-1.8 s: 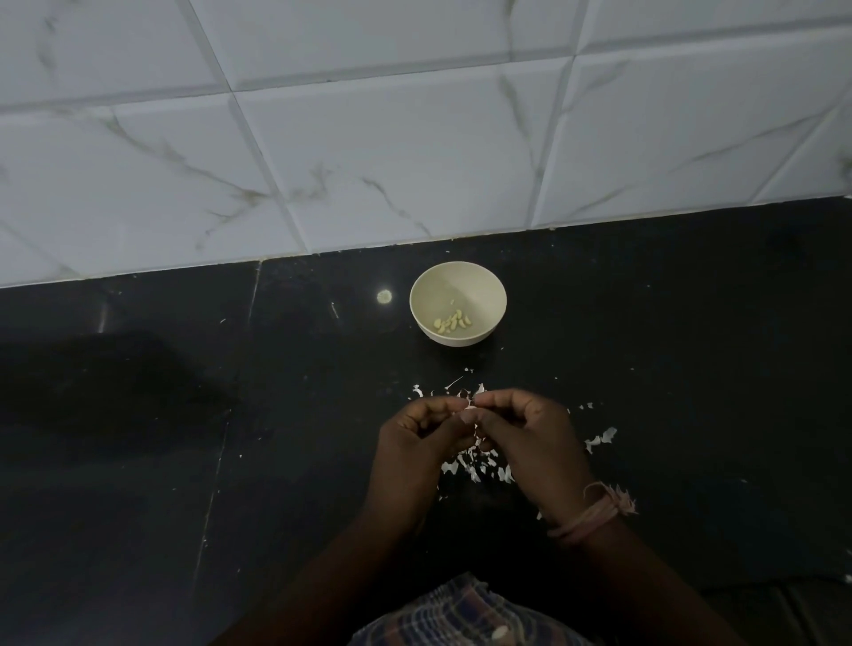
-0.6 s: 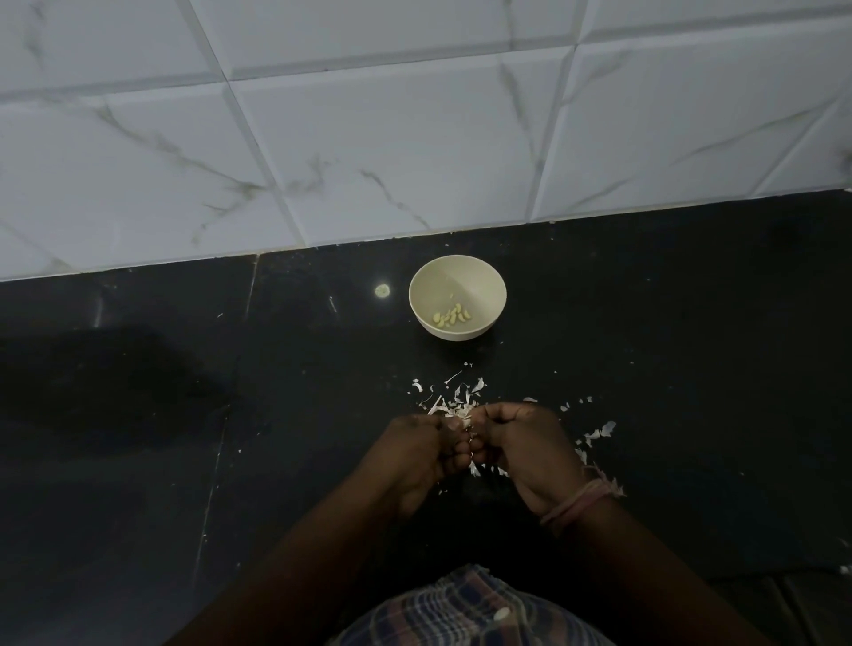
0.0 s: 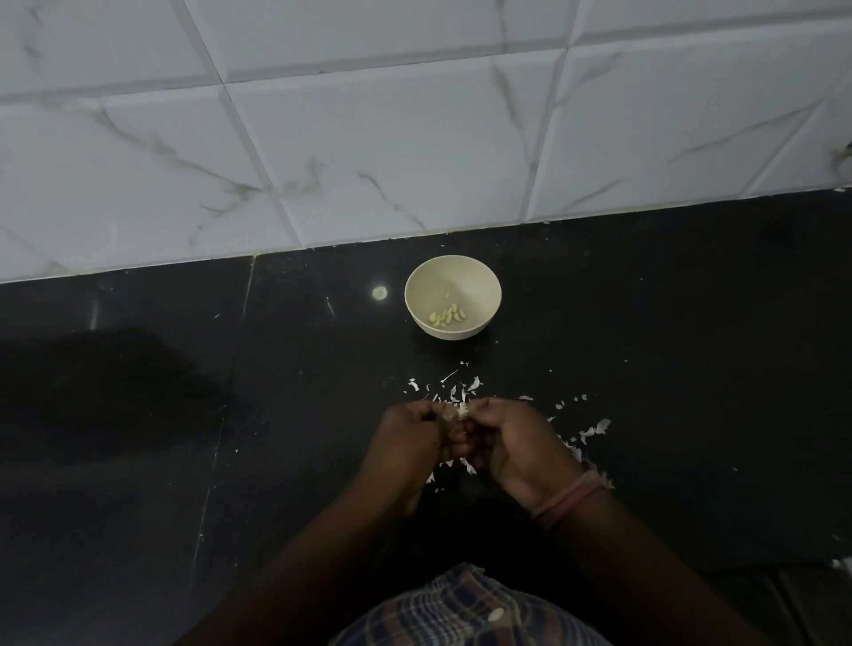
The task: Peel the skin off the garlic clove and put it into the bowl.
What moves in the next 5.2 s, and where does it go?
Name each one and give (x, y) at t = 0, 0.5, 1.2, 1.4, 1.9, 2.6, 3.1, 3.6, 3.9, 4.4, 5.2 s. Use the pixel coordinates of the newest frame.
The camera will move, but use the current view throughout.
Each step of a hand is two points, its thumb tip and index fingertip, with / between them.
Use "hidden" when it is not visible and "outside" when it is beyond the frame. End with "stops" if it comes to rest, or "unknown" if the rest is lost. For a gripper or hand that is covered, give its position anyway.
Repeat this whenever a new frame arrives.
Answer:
small garlic clove: (461, 412) (458, 406) (459, 394) (462, 396) (464, 398) (465, 396) (469, 400) (470, 399) (463, 402) (452, 405) (440, 403)
left hand: (448, 416)/(463, 423) (453, 411)/(462, 403) (453, 405)/(460, 399) (457, 406)/(462, 395) (458, 407)/(470, 392) (460, 407)/(466, 390) (457, 401)/(470, 397) (461, 406)/(473, 405) (452, 400)/(469, 404) (448, 405)/(467, 406) (436, 401)/(464, 399)
right hand: (467, 412)/(458, 416) (481, 395)/(490, 407) (463, 401)/(462, 400) (465, 402)/(467, 403) (468, 403)/(468, 403) (468, 401)/(462, 400) (474, 396)/(468, 407) (470, 400)/(469, 408) (471, 404)/(468, 412) (474, 408)/(473, 411) (479, 412)/(491, 422)

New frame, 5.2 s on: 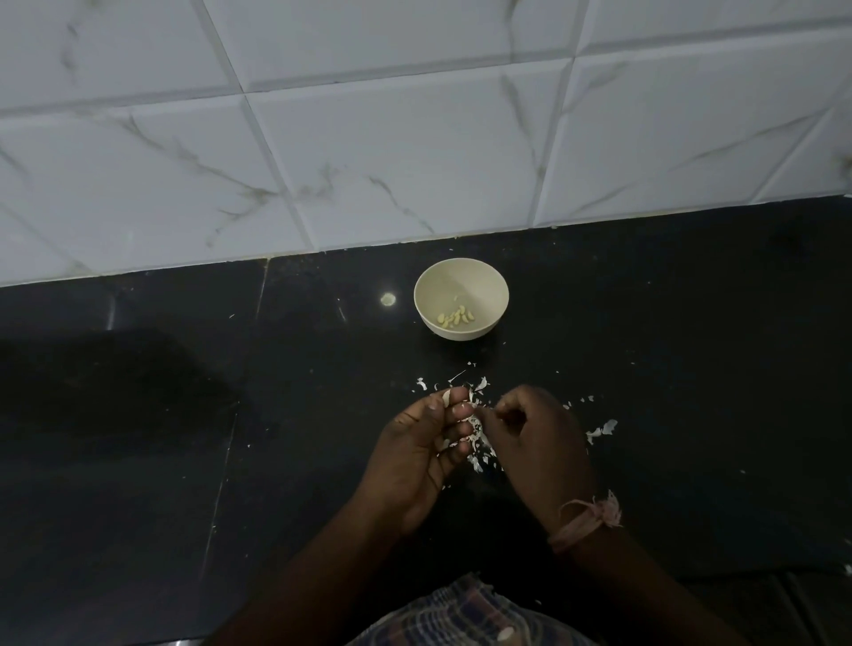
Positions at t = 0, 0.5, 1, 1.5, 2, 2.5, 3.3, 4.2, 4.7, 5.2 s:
small garlic clove: (447, 398) (453, 401) (464, 402) (459, 383) (465, 346) (456, 320) hidden hidden hidden hidden
small garlic clove: hidden hidden hidden hidden hidden hidden hidden (484, 438) (479, 415) (483, 412)
left hand: (444, 397)/(471, 396) (444, 394)/(465, 418) (454, 398)/(473, 420) (453, 391)/(467, 393) (467, 342)/(469, 364) (456, 324)/(461, 325) (447, 399)/(463, 393) (483, 451)/(489, 438) (477, 421)/(485, 410) (480, 414)/(490, 404)
right hand: (485, 409)/(498, 418) (463, 403)/(461, 399) (471, 401)/(468, 404) (500, 383)/(500, 423) (483, 407)/(483, 418) (489, 416)/(475, 425) (494, 443)/(489, 437) (489, 438)/(484, 433) (485, 421)/(476, 422) (486, 411)/(484, 413)

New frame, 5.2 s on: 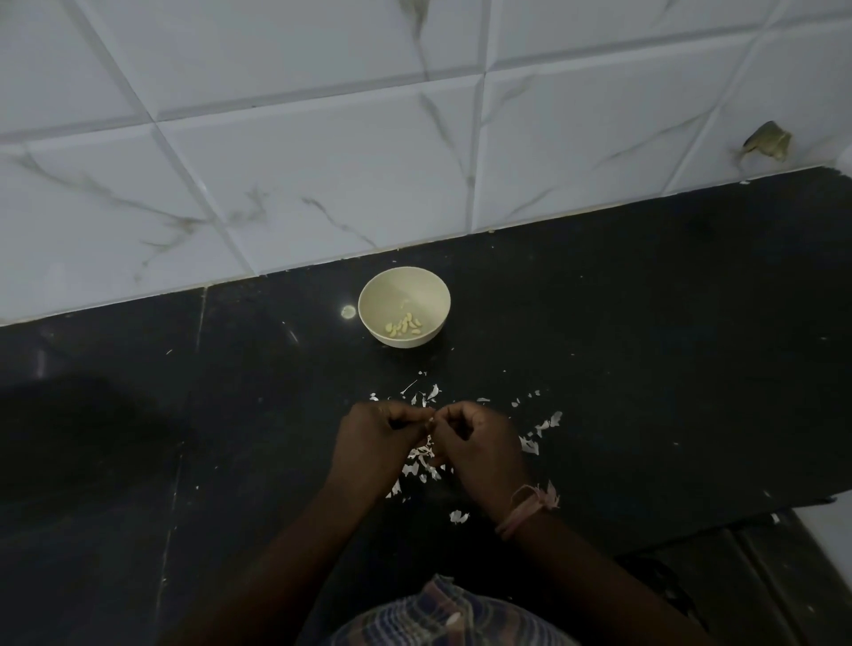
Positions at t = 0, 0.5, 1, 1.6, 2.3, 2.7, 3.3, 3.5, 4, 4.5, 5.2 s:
small garlic clove: (431, 421) (429, 406) (429, 392) (403, 390) (408, 394) (408, 393) (422, 385) (426, 383) (426, 387) (435, 397) (426, 392)
left hand: (428, 424)/(436, 412) (422, 418)/(431, 398) (421, 409)/(432, 393) (400, 398)/(404, 380) (403, 403)/(400, 387) (402, 404)/(405, 388) (419, 390)/(420, 381) (422, 389)/(425, 380) (417, 393)/(422, 387) (427, 401)/(436, 393) (410, 392)/(423, 386)
right hand: (434, 420)/(433, 422) (430, 411)/(425, 411) (424, 403)/(421, 406) (447, 395)/(432, 406) (423, 390)/(413, 399) (416, 394)/(413, 390) (429, 388)/(419, 388) (434, 386)/(424, 388) (432, 389)/(425, 393) (439, 400)/(430, 402) (427, 395)/(419, 403)

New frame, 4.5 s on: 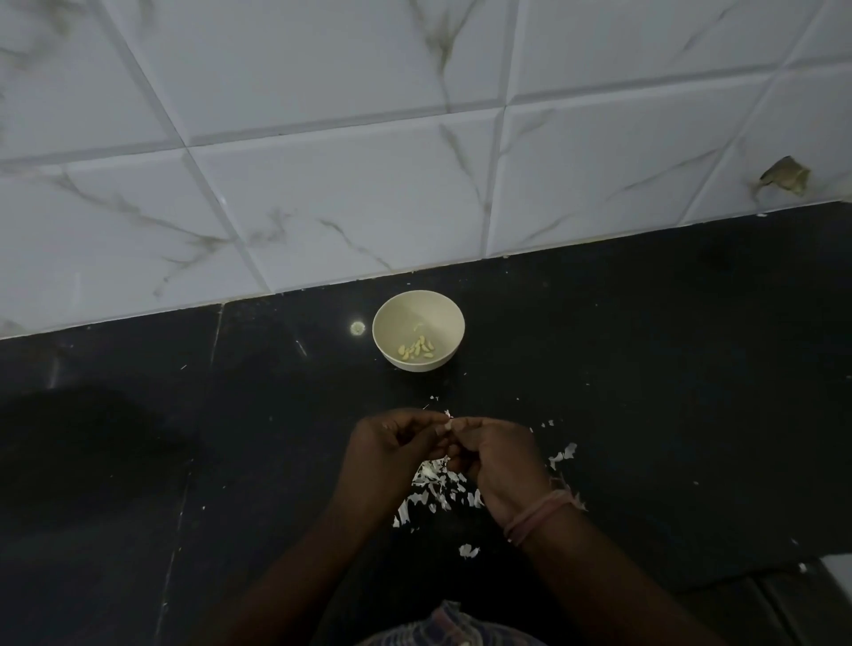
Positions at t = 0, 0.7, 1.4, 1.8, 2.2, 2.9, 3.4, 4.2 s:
small garlic clove: (449, 425) (439, 420) (423, 421) (412, 441) (432, 456) (428, 449) (429, 447) (428, 432)
left hand: (441, 430)/(450, 422) (424, 419)/(437, 414) (412, 427)/(421, 416) (410, 446)/(417, 426) (430, 461)/(438, 446) (426, 457)/(432, 454) (423, 450)/(435, 455) (423, 441)/(430, 432)
right hand: (452, 428)/(443, 430) (440, 423)/(432, 431) (463, 429)/(450, 420) (434, 446)/(438, 438) (443, 459)/(437, 451) (436, 454)/(429, 446) (437, 453)/(422, 438) (437, 431)/(430, 431)

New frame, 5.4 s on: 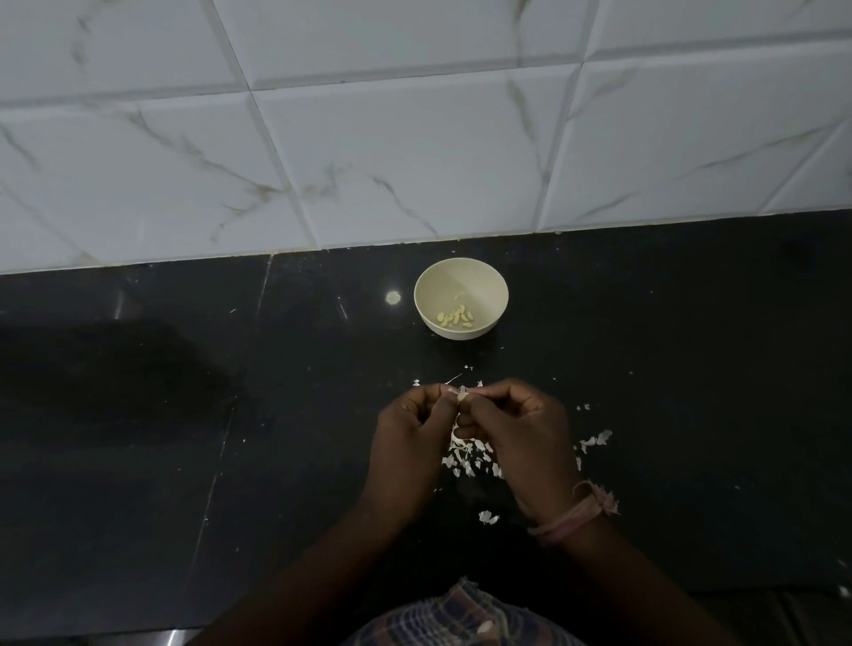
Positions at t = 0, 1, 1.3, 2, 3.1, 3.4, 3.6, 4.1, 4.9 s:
left hand: (450, 395)/(467, 401) (465, 399)/(469, 393) (465, 400)/(468, 394) (462, 405)/(463, 399) (454, 407)/(466, 397) (448, 407)/(458, 404) (444, 410)/(458, 406) (433, 404)/(434, 386) (444, 414)/(448, 407)
right hand: (469, 400)/(468, 400) (471, 397)/(470, 398) (466, 400)/(466, 395) (471, 403)/(476, 402) (486, 387)/(489, 413) (483, 403)/(472, 393) (466, 414)/(454, 393) (461, 403)/(458, 402) (462, 408)/(452, 414)

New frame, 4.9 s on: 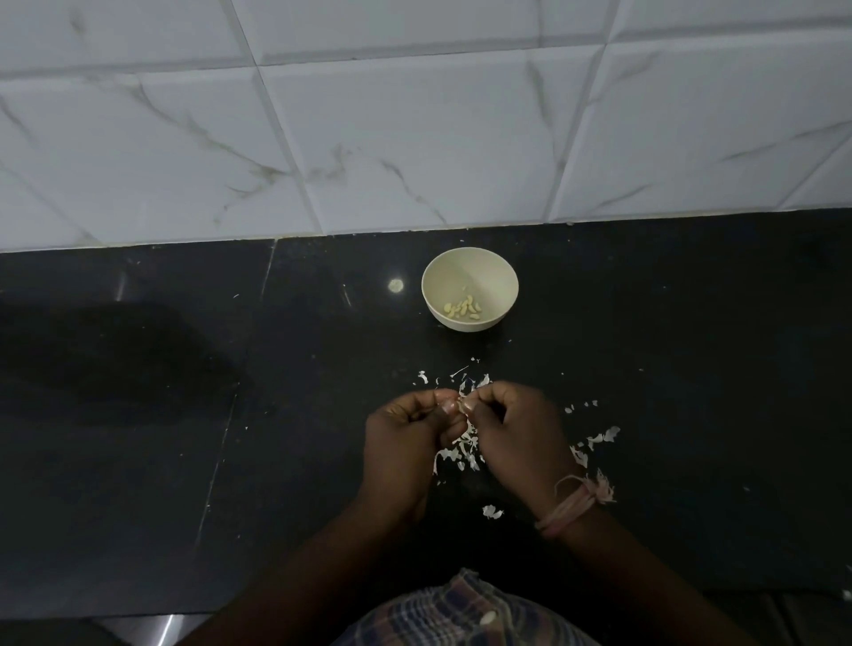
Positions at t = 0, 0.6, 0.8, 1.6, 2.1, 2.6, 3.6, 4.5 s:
left hand: (451, 407)/(456, 400) (452, 399)/(451, 388) (459, 399)/(460, 392) (471, 403)/(470, 387) (469, 399)/(459, 385) (464, 395)/(467, 381) (470, 400)/(471, 385) (453, 405)/(458, 388)
right hand: (470, 402)/(460, 408) (465, 400)/(463, 402) (468, 401)/(470, 404) (476, 401)/(479, 405) (486, 389)/(480, 382) (472, 392)/(470, 387) (475, 392)/(474, 396) (488, 401)/(482, 382)

